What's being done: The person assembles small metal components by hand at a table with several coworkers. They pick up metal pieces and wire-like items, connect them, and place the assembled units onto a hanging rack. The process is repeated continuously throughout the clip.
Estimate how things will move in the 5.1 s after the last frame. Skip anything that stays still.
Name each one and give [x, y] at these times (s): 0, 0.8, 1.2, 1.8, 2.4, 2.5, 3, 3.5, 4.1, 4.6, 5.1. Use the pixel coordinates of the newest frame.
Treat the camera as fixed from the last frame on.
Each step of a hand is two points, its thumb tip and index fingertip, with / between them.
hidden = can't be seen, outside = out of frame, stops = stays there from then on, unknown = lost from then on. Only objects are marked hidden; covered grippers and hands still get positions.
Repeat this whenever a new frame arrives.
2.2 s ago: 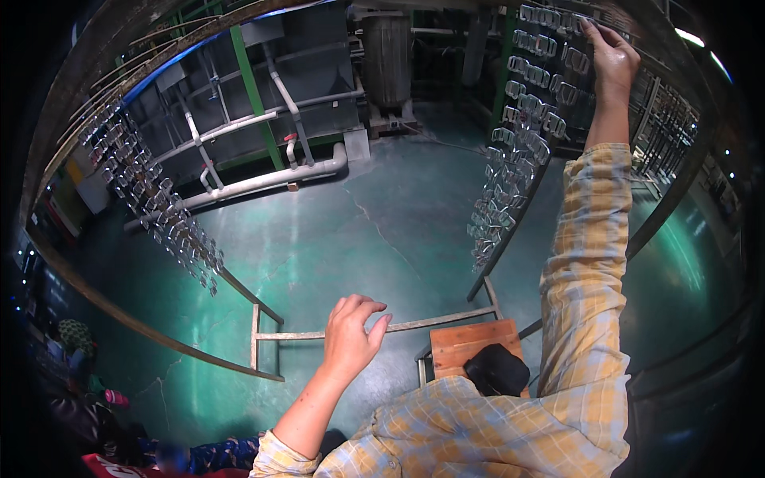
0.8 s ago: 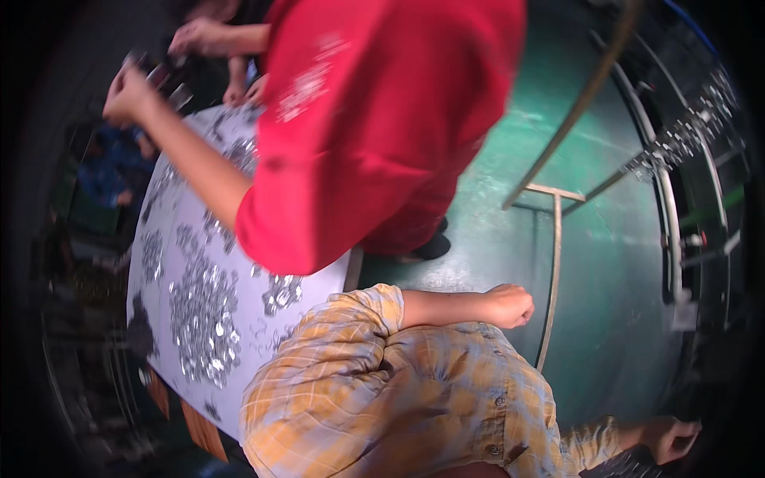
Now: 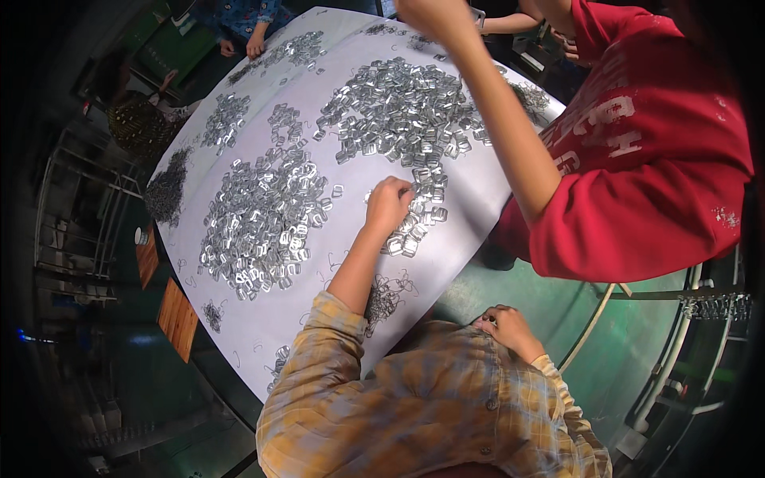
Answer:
silver buckle with wire hook: hidden hidden hidden [447, 224] [530, 296] [547, 321] [555, 424] [543, 457] [534, 469] [527, 465] outside
left hand: [412, 194]/[411, 190] [423, 189]/[427, 187] [438, 144]/[435, 145] [420, 163]/[418, 164] [524, 289]/[526, 283] [542, 314]/[545, 309] [558, 419]/[559, 416] [553, 454]/[554, 452] [540, 471]/[541, 469] [531, 468]/[533, 466] outside
right hand: [478, 324]/[488, 322] [479, 328]/[486, 324] [468, 312]/[475, 305] [442, 232]/[449, 216] [532, 300]/[538, 291] [548, 328]/[554, 319] [554, 428]/[560, 423] [538, 463]/[539, 463] outside outside outside

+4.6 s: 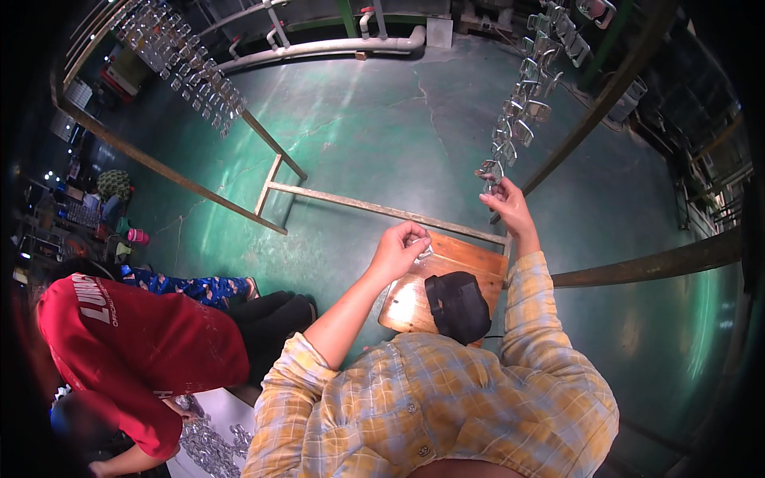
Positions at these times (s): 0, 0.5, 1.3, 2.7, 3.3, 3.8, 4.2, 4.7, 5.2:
long chain of metal buckles: [526, 105] [529, 124] [526, 132] [533, 95] hidden hidden hidden hidden hidden
silver buckle with wire hook: [424, 250] [461, 239] [465, 254] hidden hidden hidden hidden hidden hidden
left hand: [428, 240]/[425, 239] [467, 235]/[463, 232] [471, 248]/[469, 246] [355, 342]/[345, 331] [259, 441]/[255, 458] [230, 458]/[232, 468] [224, 462]/[226, 470] [233, 477]/outside [275, 456]/[268, 456]
right hand: [481, 197]/[485, 180] [490, 216]/[492, 218] [485, 230]/[487, 231] [503, 180]/[529, 178] [285, 292]/[283, 275] [273, 436]/[240, 424] [274, 438]/[243, 425] [274, 438]/[241, 427] [264, 430]/[241, 426]

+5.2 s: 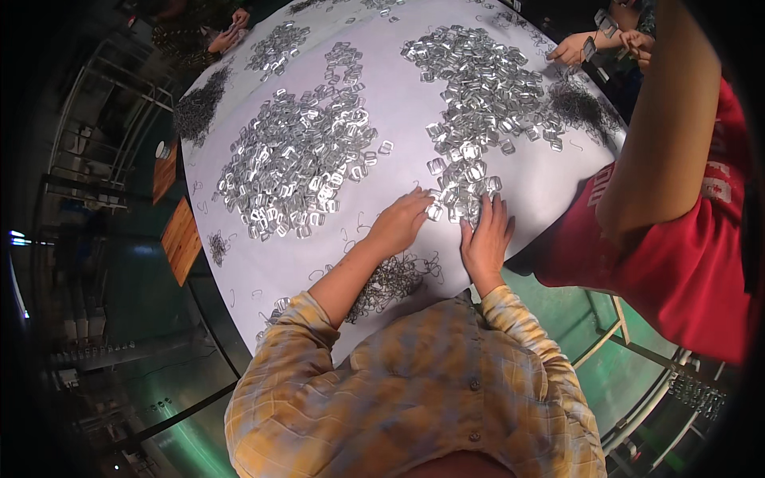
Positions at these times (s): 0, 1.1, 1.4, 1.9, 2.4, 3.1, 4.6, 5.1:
short chain of metal buckles: hidden [432, 198] [431, 199] [433, 221] [434, 224] [440, 226] [457, 232] [476, 214]
left hand: [422, 209]/[426, 193] [410, 216]/[409, 215] [406, 222]/[405, 218] [422, 213]/[421, 210] [427, 215]/[426, 212] [429, 226]/[427, 223] [432, 245]/[437, 237] [342, 257]/[328, 250]
right hand: [464, 222]/[487, 196] [436, 223]/[433, 211] [437, 221]/[436, 213] [440, 226]/[445, 216] [441, 228]/[448, 221] [447, 229]/[451, 221] [468, 228]/[464, 208] [491, 211]/[488, 193]

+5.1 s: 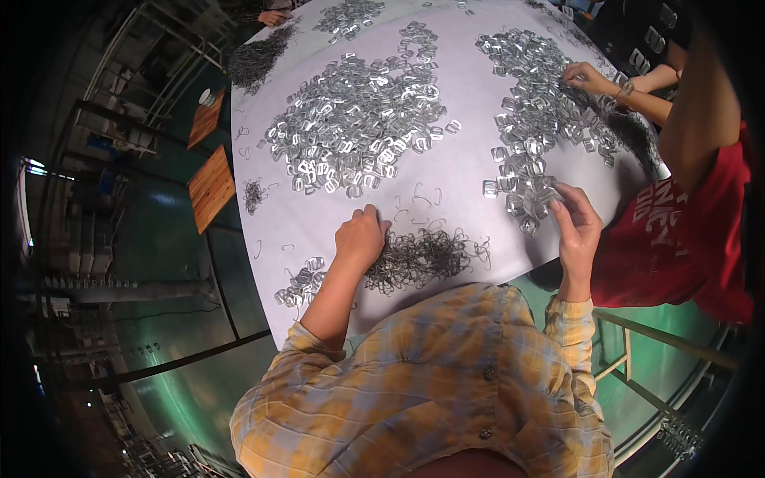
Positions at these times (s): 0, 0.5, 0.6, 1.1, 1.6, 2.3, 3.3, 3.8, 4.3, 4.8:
short chain of metal buckles: [538, 203] [537, 208] [536, 207] [539, 207] [540, 207] [536, 208] [522, 213] [521, 208] [521, 219] [526, 212]
tangle of dark wire hooks: [418, 257] [440, 254] [446, 252] [440, 240] [455, 234] [499, 241] stops
left hand: [388, 227]/[374, 217] [437, 228]/[435, 210] [450, 222]/[449, 204] [384, 223]/[381, 219] [436, 211]/[443, 206] [475, 204]/[477, 204] [512, 207]/[512, 201] [510, 194]/[510, 190] [514, 220]/[514, 215] [519, 212]/[516, 206]
right hand: [554, 202]/[553, 185] [548, 208]/[549, 190] [549, 208]/[550, 190] [554, 208]/[555, 190] [554, 208]/[554, 192] [547, 213]/[547, 195] [523, 222]/[531, 197] [538, 221]/[547, 206] [532, 212]/[534, 205] [540, 202]/[541, 194]

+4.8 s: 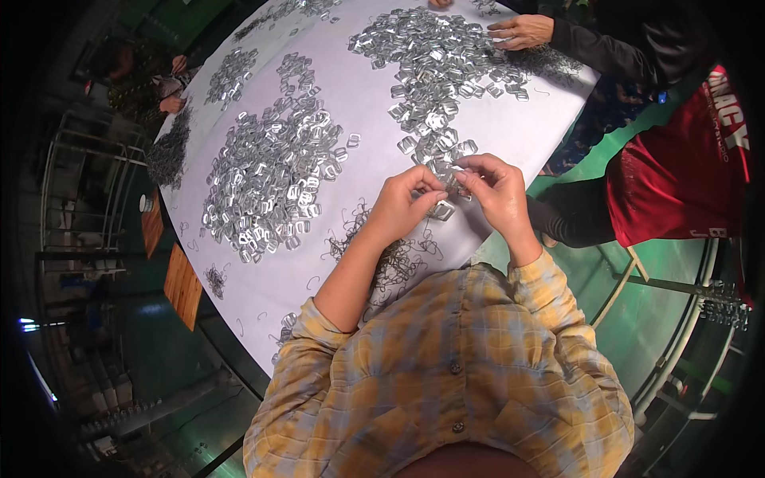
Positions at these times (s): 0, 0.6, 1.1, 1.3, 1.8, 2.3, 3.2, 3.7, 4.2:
short chain of metal buckles: [451, 191] [474, 177] [456, 189] [456, 185] [444, 181] [459, 172] [485, 189] [531, 212] [559, 247]
left hand: [442, 194]/[438, 190] [420, 210]/[420, 208] [452, 181]/[449, 176] [450, 181]/[448, 177] [431, 169]/[433, 166] [442, 181]/[440, 177] [433, 160]/[431, 147] [451, 180]/[452, 172] [411, 151]/[418, 138]
right hand: [458, 176]/[457, 167] [487, 172]/[487, 145] [470, 185]/[470, 156] [467, 187]/[466, 158] [466, 186]/[473, 175] [476, 165]/[476, 148] [498, 182]/[510, 158] [553, 208]/[569, 185] [567, 251]/[585, 231]

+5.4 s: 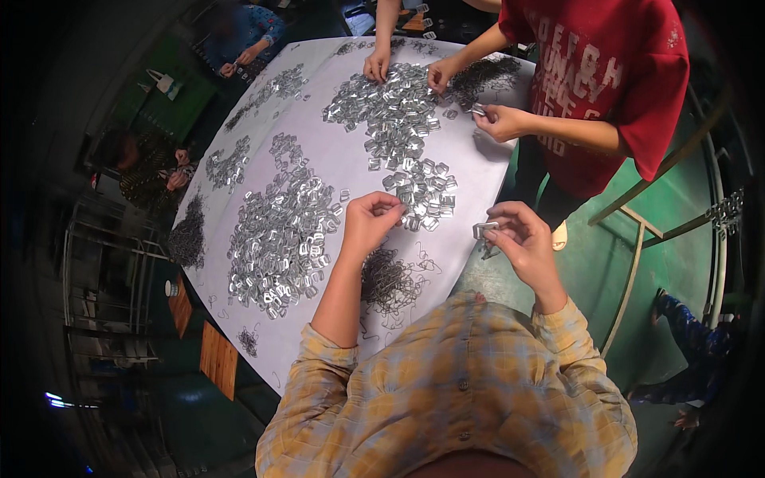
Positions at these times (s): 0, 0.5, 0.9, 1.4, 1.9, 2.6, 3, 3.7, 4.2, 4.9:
short chain of metal buckles: [486, 237] [443, 225] [443, 220] [413, 206] [435, 200] [495, 198] [530, 218] [504, 240] [490, 245] [481, 255]
left hand: [402, 209]/[400, 206] [432, 219]/[429, 217] [429, 221]/[429, 216] [399, 195]/[398, 190] [426, 206]/[422, 202] [394, 163]/[395, 156] [376, 204]/[382, 199] [369, 174]/[367, 174] [479, 248]/[480, 244] [472, 258]/[471, 252]
right hand: [490, 234]/[489, 214] [450, 227]/[446, 203] [451, 223]/[447, 199] [456, 210]/[459, 196] [443, 174]/[437, 179] [516, 179]/[515, 184] [542, 217]/[541, 217] [506, 246]/[504, 241] [494, 251]/[492, 243] [481, 229]/[480, 217]

